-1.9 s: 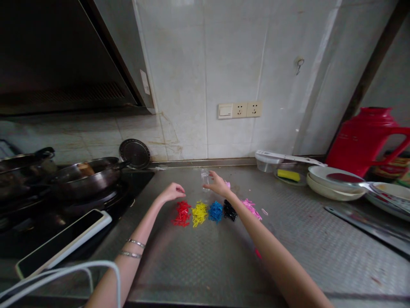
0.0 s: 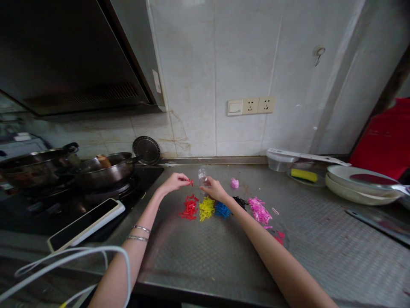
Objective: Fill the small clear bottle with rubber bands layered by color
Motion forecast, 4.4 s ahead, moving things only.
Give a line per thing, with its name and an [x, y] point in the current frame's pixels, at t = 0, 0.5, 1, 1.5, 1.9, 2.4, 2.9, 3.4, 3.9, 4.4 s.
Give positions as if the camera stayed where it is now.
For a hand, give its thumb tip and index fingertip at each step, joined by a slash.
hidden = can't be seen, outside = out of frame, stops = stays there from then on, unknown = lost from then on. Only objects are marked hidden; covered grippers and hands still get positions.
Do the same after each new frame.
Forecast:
pinch of red rubber bands: [191, 182] [197, 167] [199, 169] hidden hidden hidden hidden hidden hidden hidden
pinch of red rubber bands: hidden hidden hidden hidden hidden hidden hidden [190, 185] [199, 166] [201, 170]
left hand: [191, 183]/[190, 183] [198, 166]/[196, 166] [200, 168]/[199, 168] [199, 166]/[199, 166] [192, 190]/[191, 191] [195, 200]/[194, 197] [192, 198]/[194, 199] [191, 186]/[192, 186] [200, 166]/[200, 166] [202, 169]/[202, 168]

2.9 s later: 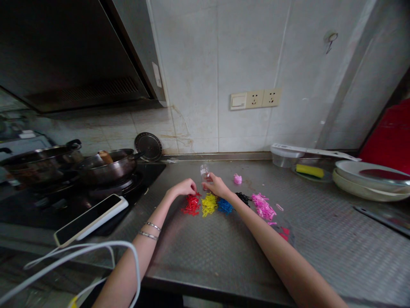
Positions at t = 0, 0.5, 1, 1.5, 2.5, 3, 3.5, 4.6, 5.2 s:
pinch of red rubber bands: hidden [192, 181] [201, 162] [203, 166] hidden hidden hidden hidden hidden
pinch of red rubber bands: hidden hidden hidden hidden hidden hidden [192, 199] [194, 173] [202, 163]
left hand: [194, 194]/[197, 195] [193, 182]/[195, 182] [203, 162]/[202, 161] [204, 165]/[204, 164] [194, 183]/[193, 183] [193, 201]/[194, 197] [192, 198]/[193, 200] [192, 173]/[192, 174] [202, 163]/[200, 164]

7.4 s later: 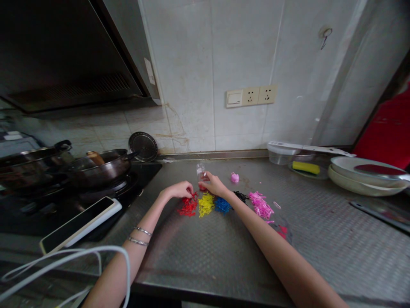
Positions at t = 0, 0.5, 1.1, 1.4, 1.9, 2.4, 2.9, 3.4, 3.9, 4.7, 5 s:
pinch of red rubber bands: hidden [190, 187] [198, 163] [200, 165] hidden hidden hidden hidden hidden hidden hidden
left hand: [191, 197]/[193, 196] [190, 187]/[191, 189] [199, 163]/[199, 163] [202, 165]/[202, 164] [201, 166]/[201, 163] [201, 167]/[202, 162] [192, 186]/[192, 186] [192, 193]/[191, 194] [188, 201]/[187, 200] [186, 208]/[186, 206] [185, 207]/[187, 208]

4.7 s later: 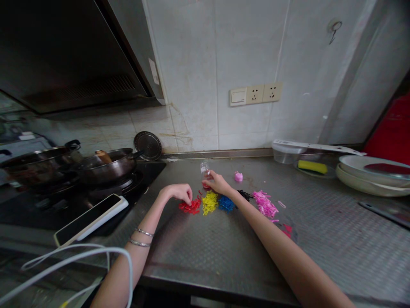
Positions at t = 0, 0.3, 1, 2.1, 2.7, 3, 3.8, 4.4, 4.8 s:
pinch of red rubber bands: hidden [190, 204] [191, 166] [203, 162] hidden hidden hidden hidden hidden
left hand: [190, 205]/[190, 204] [189, 204]/[191, 205] [193, 167]/[193, 166] [205, 163]/[205, 162] [204, 161]/[204, 161] [201, 176]/[197, 179] [202, 202]/[205, 200] [204, 194]/[204, 194] [193, 181]/[193, 182]

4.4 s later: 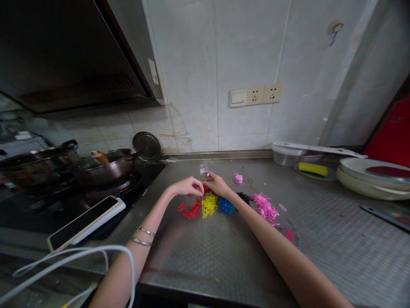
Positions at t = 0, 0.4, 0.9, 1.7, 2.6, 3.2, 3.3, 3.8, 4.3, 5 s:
small clear bottle: [205, 175] [201, 177] [197, 180] [199, 179] [191, 174] [196, 175] stops
pinch of red rubber bands: hidden hidden hidden hidden hidden hidden hidden [195, 190] [198, 163] [196, 160]
left hand: [203, 197]/[203, 197] [192, 183]/[192, 184] [184, 164]/[185, 163] [195, 171]/[193, 162] [194, 173]/[193, 168] [198, 176]/[197, 171] stops
right hand: [203, 183]/[203, 177] [201, 184]/[201, 178] [196, 187]/[196, 180] [199, 185]/[199, 178] [198, 199]/[194, 195] [200, 196]/[194, 199] [200, 195]/[195, 200] [200, 190]/[194, 192] [201, 167]/[197, 163] [196, 161]/[191, 157]

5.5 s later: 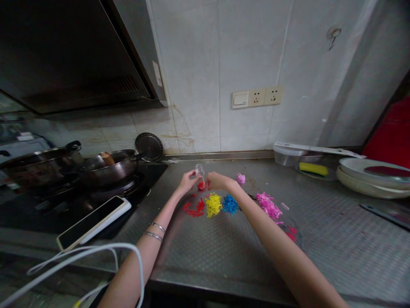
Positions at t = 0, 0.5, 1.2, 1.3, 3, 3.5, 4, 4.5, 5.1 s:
pinch of red rubber bands: hidden hidden hidden hidden [195, 204] [195, 188] [200, 157] [195, 163] hidden
right hand: [210, 188]/[207, 189] [208, 195]/[204, 197] [207, 168]/[204, 168] [208, 162]/[205, 161] [202, 205]/[197, 207] [199, 191]/[193, 191] [200, 160]/[199, 159] [198, 163]/[197, 163] [202, 172]/[200, 165]

